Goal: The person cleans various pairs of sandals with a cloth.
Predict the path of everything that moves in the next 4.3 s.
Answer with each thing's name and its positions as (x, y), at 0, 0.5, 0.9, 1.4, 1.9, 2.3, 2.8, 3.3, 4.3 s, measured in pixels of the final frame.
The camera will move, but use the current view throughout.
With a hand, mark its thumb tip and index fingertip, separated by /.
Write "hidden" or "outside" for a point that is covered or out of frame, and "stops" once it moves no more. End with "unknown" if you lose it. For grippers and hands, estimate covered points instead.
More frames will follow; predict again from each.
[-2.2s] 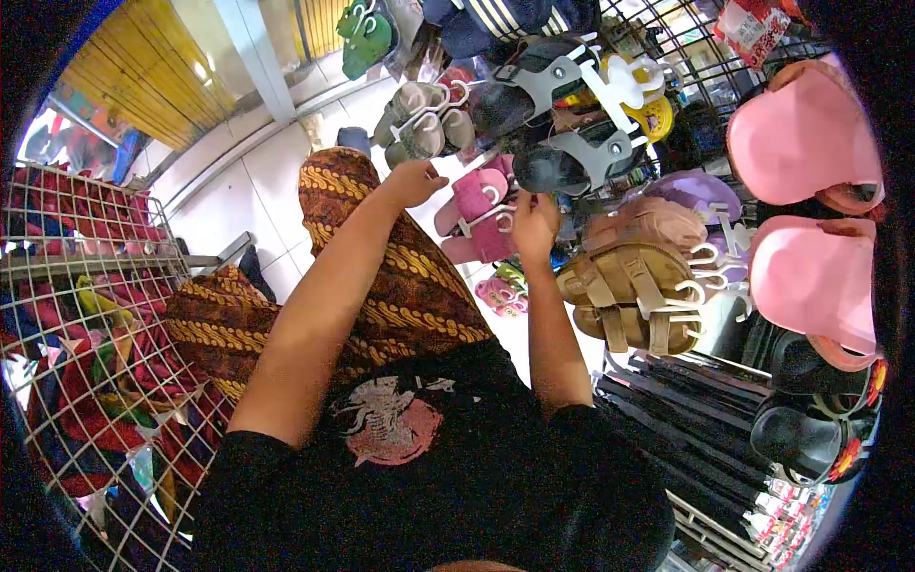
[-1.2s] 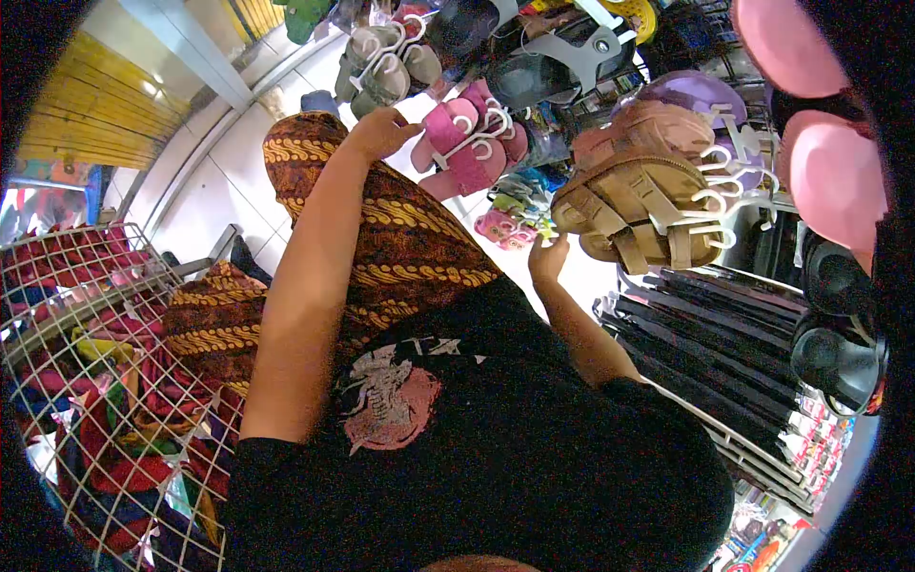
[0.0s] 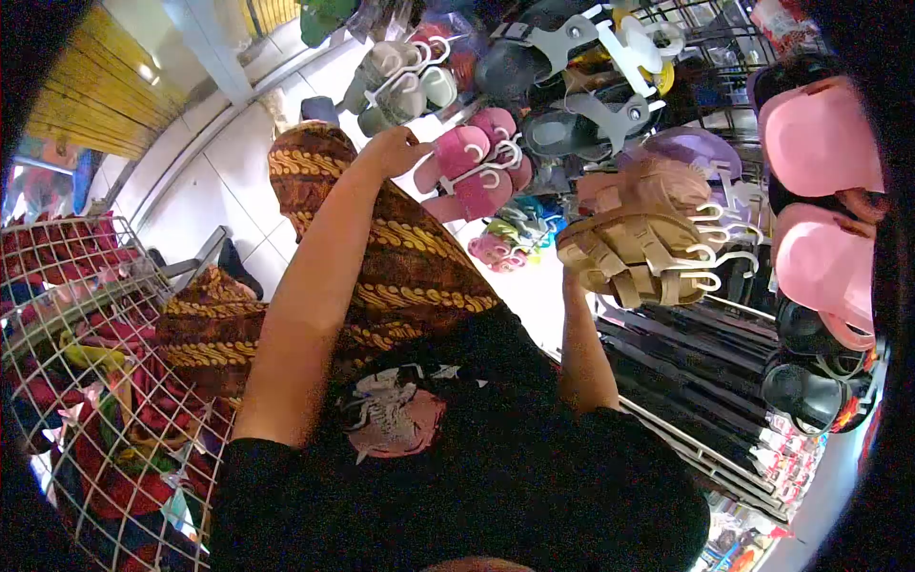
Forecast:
black and gray sandal pair on white hanger: hidden hidden hidden (525, 267) (483, 233) (380, 187) (163, 171) (136, 159) (127, 150)
folded olive-green cloth: (276, 109) (276, 109) (276, 109) (276, 109) (276, 109) (276, 109) (276, 109) (276, 109) (214, 91)
left hand: (433, 149)/(410, 150) (428, 145)/(409, 146) (434, 145)/(411, 146) (434, 153)/(414, 152) (419, 144)/(402, 149) (377, 124)/(421, 118) (143, 144)/(186, 106) (120, 152)/(147, 115) (108, 155)/(117, 126)
right hand: (574, 236)/(588, 236) (595, 230)/(608, 230) (575, 234)/(591, 232) (535, 262)/(559, 251) (473, 233)/(504, 213) (360, 218)/(399, 128) (217, 51)/(226, 29) (294, 135)/(303, 125) (191, 96)/(206, 79)

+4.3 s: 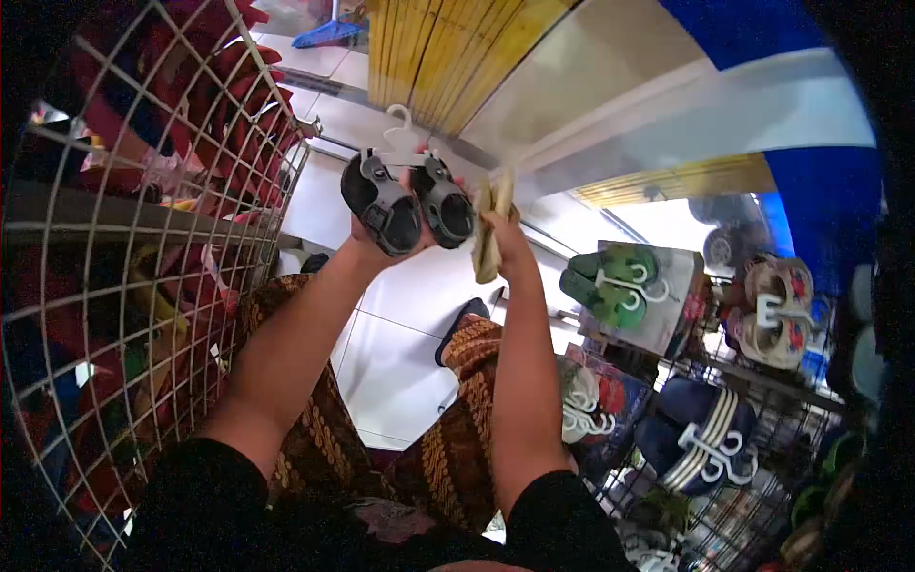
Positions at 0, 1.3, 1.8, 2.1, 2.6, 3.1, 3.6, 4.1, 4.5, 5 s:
black and gray sandal pair on white hanger: (409, 199) (406, 243) (422, 250) (416, 229) (433, 219) (417, 212) (415, 236) (414, 232) (419, 217) (387, 212)
folded olive-green cloth: (492, 226) (500, 244) (494, 232) (482, 236) (489, 215) (500, 217) (496, 258) (497, 251) (522, 236) (494, 259)
left hand: (394, 167)/(432, 154) (406, 215)/(437, 212) (424, 225)/(445, 228) (419, 196)/(445, 204) (440, 192)/(465, 195) (422, 178)/(453, 187) (427, 200)/(458, 201) (429, 198)/(460, 217) (434, 189)/(466, 206) (397, 184)/(440, 187)
right hand: (483, 211)/(500, 203) (502, 281)/(517, 234) (499, 260)/(510, 222) (492, 256)/(495, 223) (496, 243)/(502, 213) (503, 233)/(520, 206) (490, 249)/(509, 238) (490, 250)/(506, 238) (524, 211)/(532, 223) (490, 244)/(487, 229)

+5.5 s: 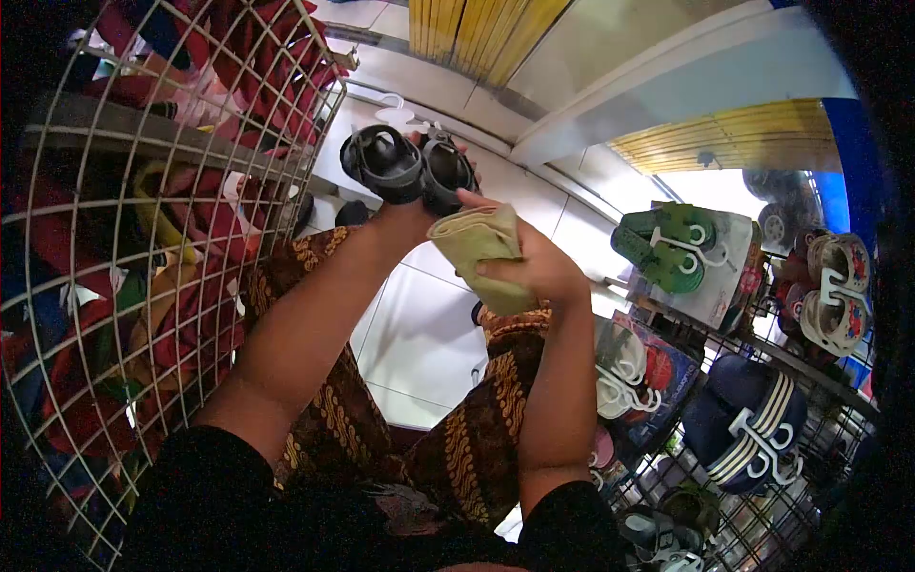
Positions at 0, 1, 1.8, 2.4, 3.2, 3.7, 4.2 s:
black and gray sandal pair on white hanger: (407, 166) (449, 159) (463, 134) (453, 159) (442, 184) (448, 176) (448, 154)
folded olive-green cloth: (483, 253) (533, 215) (508, 183) (527, 205) (528, 232) (518, 212) (516, 183)
left hand: (415, 136)/(468, 147) (472, 141)/(498, 165) (434, 93)/(502, 116) (413, 106)/(483, 116) (415, 122)/(474, 118) (437, 139)/(465, 116) (429, 110)/(468, 105)
right hand: (476, 277)/(460, 201) (538, 190)/(511, 179) (502, 196)/(488, 171) (527, 208)/(507, 168) (524, 242)/(529, 201) (518, 219)/(510, 184) (513, 189)/(507, 155)

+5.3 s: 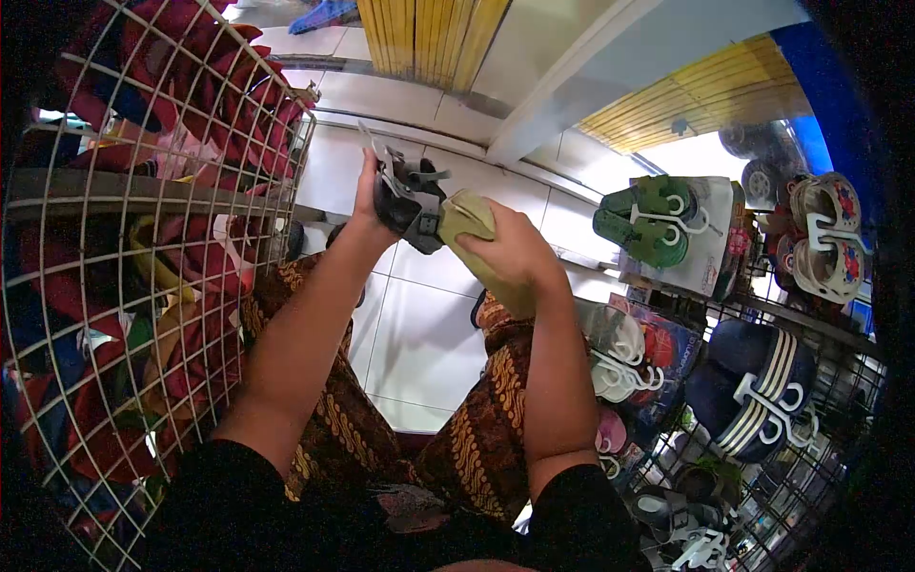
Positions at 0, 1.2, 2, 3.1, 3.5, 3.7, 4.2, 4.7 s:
black and gray sandal pair on white hanger: (409, 196) (431, 162) (404, 160) (393, 159) (399, 146) (415, 152) (415, 166) (423, 187)
folded olive-green cloth: (479, 243) (482, 210) (483, 208) (451, 195) (455, 180) (480, 156) (455, 216) (471, 235)
left hand: (376, 147)/(422, 149) (400, 141)/(424, 117) (350, 131)/(421, 116) (350, 135)/(403, 127) (360, 119)/(411, 113) (375, 118)/(436, 119) (375, 132)/(437, 138) (385, 151)/(450, 162)
right hand: (462, 239)/(471, 210) (485, 219)/(462, 192) (479, 225)/(466, 194) (454, 211)/(440, 171) (459, 198)/(444, 162) (477, 173)/(479, 140) (448, 233)/(434, 199) (460, 247)/(451, 188)

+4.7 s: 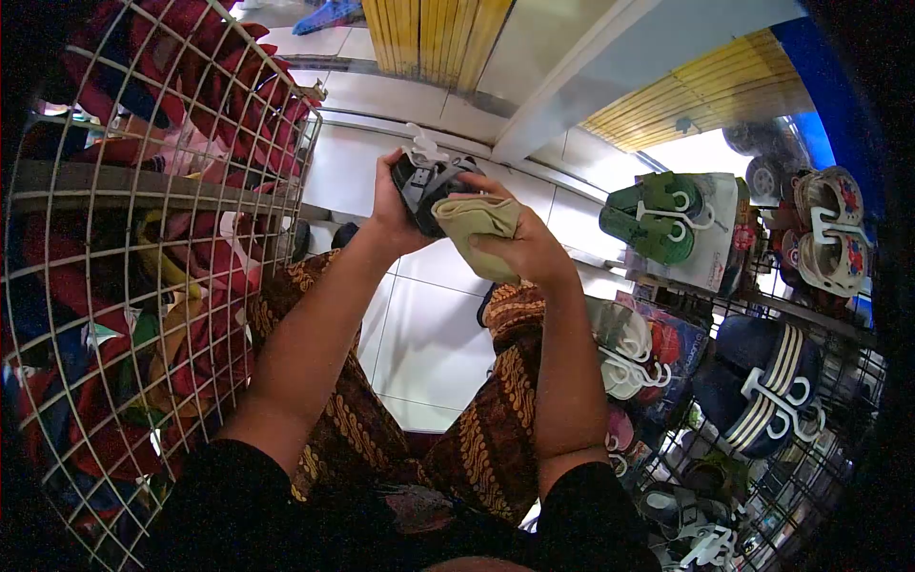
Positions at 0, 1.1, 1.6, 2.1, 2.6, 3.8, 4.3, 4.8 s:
black and gray sandal pair on white hanger: (432, 183) (414, 152) (424, 148) (430, 152) (420, 154) (452, 151) (456, 152) (450, 178)
folded olive-green cloth: (480, 230) (454, 195) (465, 186) (491, 207) (483, 250) (536, 173) (534, 177) (534, 200)
left hand: (393, 147)/(458, 159) (375, 124)/(426, 120) (399, 109)/(420, 100) (444, 149)/(414, 114) (445, 179)/(434, 139) (396, 115)/(465, 117) (405, 120)/(465, 121) (407, 142)/(467, 145)
right hand: (469, 242)/(460, 183) (458, 204)/(443, 173) (470, 200)/(456, 181) (479, 190)/(489, 162) (465, 227)/(478, 192) (524, 135)/(541, 140) (512, 144)/(542, 133) (511, 166)/(542, 152)

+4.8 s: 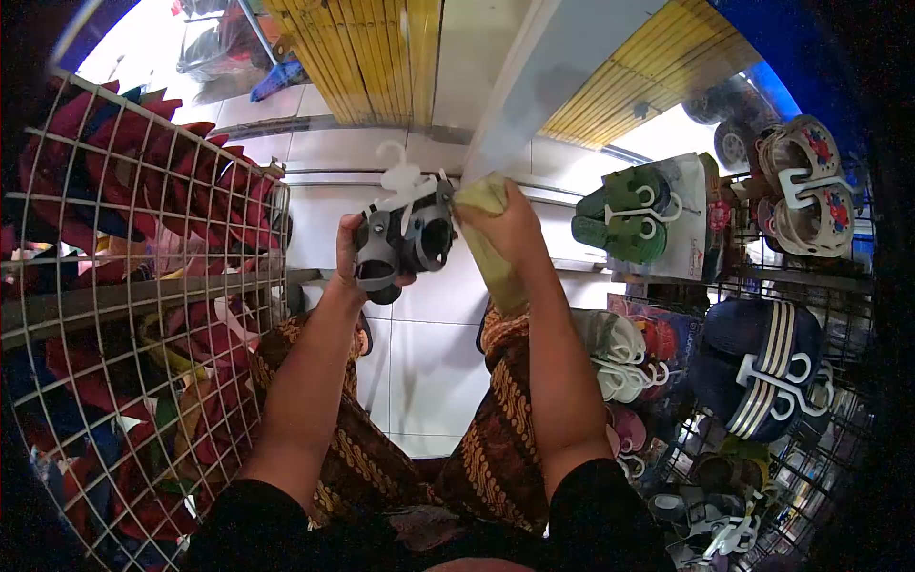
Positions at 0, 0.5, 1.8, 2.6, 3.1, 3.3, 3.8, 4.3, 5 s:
black and gray sandal pair on white hanger: (402, 236) (404, 222) (407, 246) (394, 222) (389, 189) (393, 191) (395, 214) (378, 208) (401, 207)
folded olive-green cloth: (488, 237) (492, 239) (467, 247) (493, 227) (493, 230) (484, 239) (481, 259) (467, 239) (466, 226)
left hand: (355, 211)/(412, 200) (354, 202)/(404, 189) (380, 234)/(400, 202) (346, 211)/(393, 193) (339, 178)/(387, 153) (341, 180)/(390, 158) (347, 202)/(395, 189) (335, 195)/(383, 170) (369, 180)/(411, 182)
right hand: (456, 211)/(489, 186) (459, 204)/(487, 182) (463, 253)/(469, 234) (478, 211)/(490, 192) (482, 164)/(456, 187) (461, 165)/(440, 199) (479, 171)/(443, 198) (474, 182)/(464, 184) (450, 203)/(454, 188)

